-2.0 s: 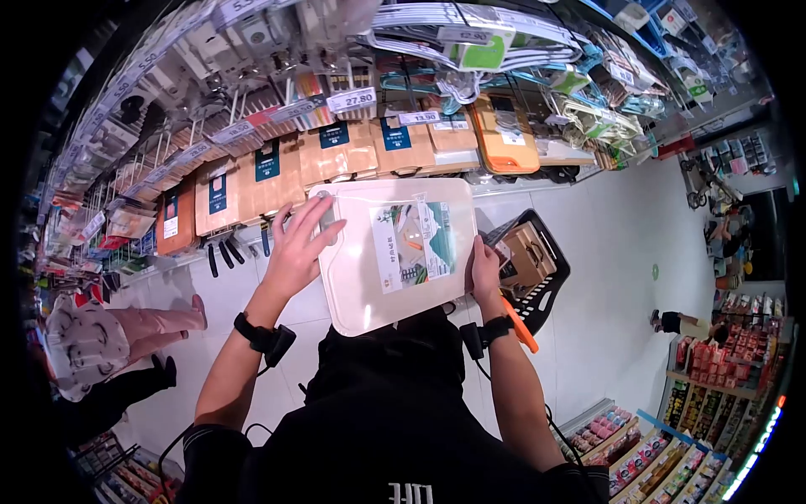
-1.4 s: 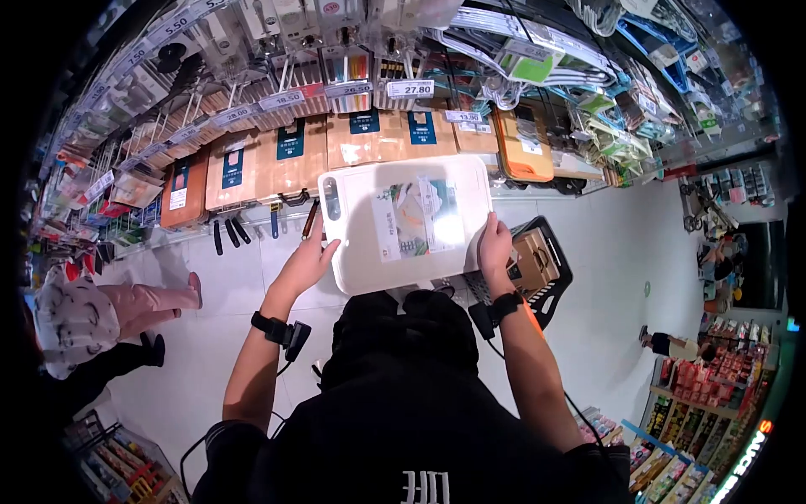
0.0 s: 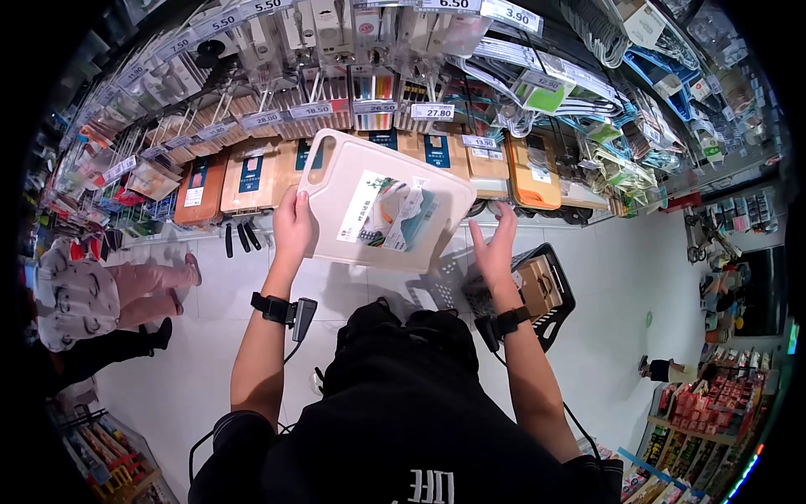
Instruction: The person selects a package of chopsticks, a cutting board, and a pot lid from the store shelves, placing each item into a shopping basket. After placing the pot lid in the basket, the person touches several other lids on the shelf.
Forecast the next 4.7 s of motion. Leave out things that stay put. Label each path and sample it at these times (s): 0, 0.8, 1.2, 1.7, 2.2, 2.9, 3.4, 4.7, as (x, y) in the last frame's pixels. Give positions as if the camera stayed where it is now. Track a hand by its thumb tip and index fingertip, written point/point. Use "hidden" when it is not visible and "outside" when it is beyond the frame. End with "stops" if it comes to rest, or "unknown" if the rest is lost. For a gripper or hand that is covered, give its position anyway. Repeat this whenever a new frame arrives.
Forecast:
white plastic cutting board: (384, 205) (398, 215) (417, 200) (374, 204) (377, 217) (390, 246) (458, 247) (604, 265)
black shopping basket with orange handle: (535, 292) (535, 292) (535, 292) (535, 292) (535, 292) (524, 296) (544, 286) (576, 287)
left hand: (303, 191)/(306, 200) (314, 224)/(298, 200) (329, 234)/(342, 230) (338, 243)/(331, 226) (342, 246)/(337, 235) (358, 261)/(353, 258) (428, 259)/(420, 253) (603, 256)/(596, 241)
right hand: (473, 222)/(500, 203) (460, 213)/(449, 218) (478, 211)/(463, 214) (427, 211)/(451, 193) (371, 260)/(371, 218) (514, 318)/(522, 314) (537, 288)/(542, 285) (616, 279)/(613, 270)

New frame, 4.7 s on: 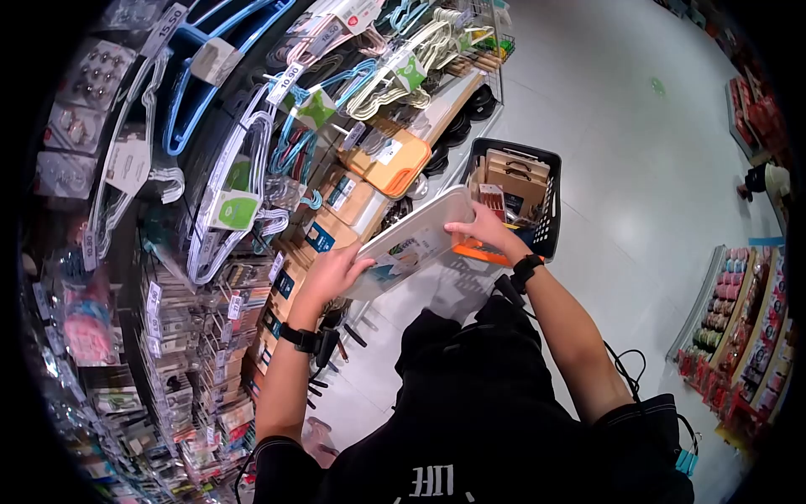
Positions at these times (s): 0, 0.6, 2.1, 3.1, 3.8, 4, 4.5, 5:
white plastic cutting board: (407, 246) (404, 213) (476, 163) (446, 136) (427, 118) (438, 123) (449, 125) (443, 116)
left hand: (374, 264)/(358, 256) (354, 218)/(349, 216) (416, 144)/(404, 138) (414, 146)/(404, 141) (416, 153)/(400, 140) (413, 145)/(405, 139) stops
right hand: (451, 226)/(456, 204) (435, 192)/(444, 186) (517, 162)/(512, 169) (478, 137)/(473, 142) (447, 125)/(448, 128) (459, 132)/(461, 134) (474, 129)/(477, 130) (466, 114)/(468, 115)

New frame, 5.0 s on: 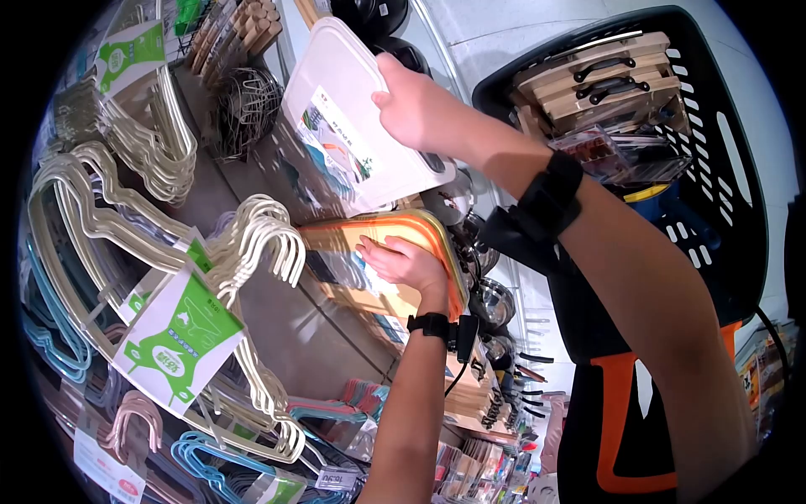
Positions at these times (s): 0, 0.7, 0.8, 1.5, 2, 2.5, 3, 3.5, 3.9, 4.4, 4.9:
white plastic cutting board: (350, 126) (344, 136) (338, 140) (324, 158) stops
black shopping basket with orange handle: (630, 183) (630, 183) (630, 183) (630, 183) (630, 183) (638, 194) (665, 176) (709, 156) (717, 178) (712, 192) (705, 192)
left hand: (387, 241)/(364, 239) (388, 242)/(363, 240) (387, 239)/(362, 238) (387, 239)/(363, 240) (387, 241)/(362, 242) (386, 239)/(361, 238) (566, 221)/(556, 205) (639, 194)/(626, 169) (419, 151)/(396, 152) (384, 158)/(375, 171) (450, 126)/(445, 114)
right hand: (376, 98)/(385, 84) (364, 101)/(367, 95) (358, 110)/(365, 108) (372, 168)/(370, 155) (392, 190)/(383, 169) (494, 129)/(491, 124) (567, 29)/(560, 28) (581, 30)/(565, 6) (599, 68)/(589, 52) (628, 87)/(619, 71) (581, 67)/(572, 54)

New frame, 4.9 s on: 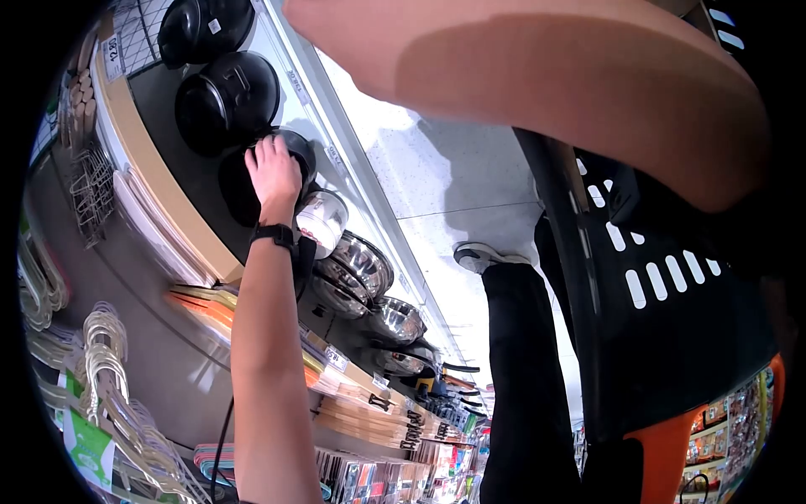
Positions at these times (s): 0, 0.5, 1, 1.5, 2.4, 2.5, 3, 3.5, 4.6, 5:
black shopping basket with orange handle: (661, 246) (664, 246) (663, 235) (663, 229) (676, 119) (670, 118) (661, 131) (643, 106) (639, 54) (651, 19)
left hand: (285, 154)/(280, 140) (313, 183)/(298, 149) (301, 171)/(289, 144) (311, 170)/(305, 147) (303, 169)/(290, 147) (296, 171)/(285, 149) (298, 170)/(292, 147) (285, 125)/(274, 102) (288, 107)/(299, 89) (249, 87)/(234, 62)
right hand: (357, 48)/(341, 26) (362, 49)/(346, 30) (363, 42)/(348, 24) (390, 45)/(370, 29) (355, 26)/(334, 14) (353, 31)/(331, 21) (355, 35)/(336, 20) (353, 28)/(334, 15) outside outside

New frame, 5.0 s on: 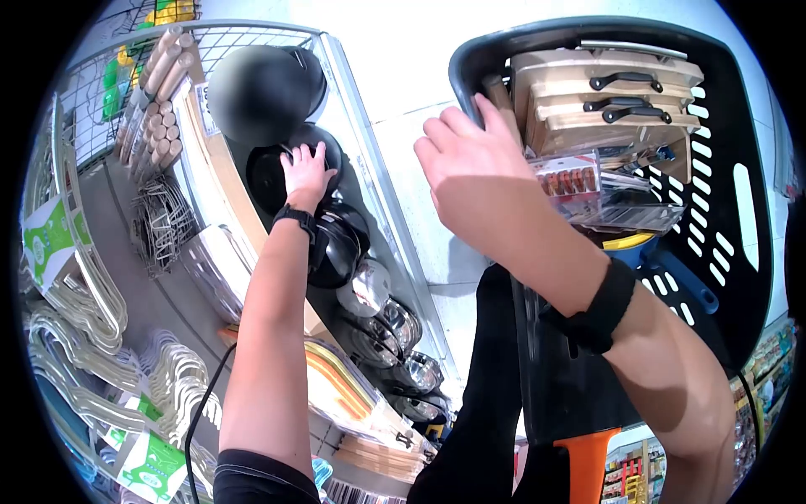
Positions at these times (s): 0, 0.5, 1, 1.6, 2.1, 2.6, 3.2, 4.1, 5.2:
black shopping basket with orange handle: (617, 227) (612, 208) (613, 214) (605, 296) (585, 325) (564, 339) (476, 491) outside (503, 399)
left hand: (331, 172)/(318, 145) (303, 99)/(307, 74) (332, 125)/(330, 96) (452, 284)/(447, 277) (461, 343)/(457, 337) (481, 358)/(478, 351) (495, 401)/(493, 394) (493, 430)/(491, 423) (422, 440)/(432, 435)
right hand: (440, 171)/(435, 153) (441, 174)/(434, 164) (425, 164)/(427, 149) (435, 171)/(439, 157) (427, 198)/(430, 172) (473, 272)/(441, 250) outside outside (604, 398)/(601, 379)

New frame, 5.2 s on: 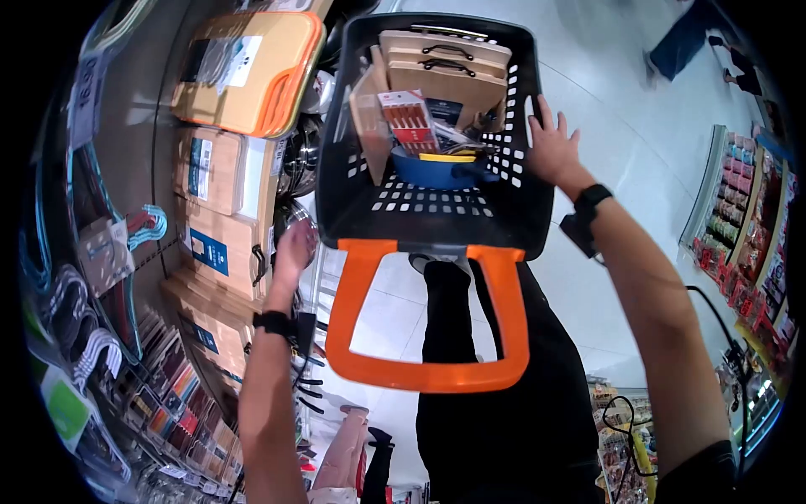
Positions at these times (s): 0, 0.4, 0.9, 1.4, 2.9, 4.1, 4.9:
black shopping basket with orange handle: (435, 141) (440, 138) (455, 145) (504, 168) (512, 174) stops
small wooden cutting board with dark label: (369, 123) (369, 123) (369, 123) (369, 123) (449, 138) (526, 141) (528, 135)
left hand: (299, 222)/(312, 222) (336, 149)/(328, 133) (360, 151)/(345, 132) (417, 167)/(404, 144) (426, 167)/(413, 145) stops
right hand: (538, 152)/(536, 117) (533, 145)/(530, 107) (555, 164)/(548, 128) (520, 163)/(520, 137) (432, 134)/(447, 124) (561, 157)/(556, 152) (580, 148)/(568, 151)

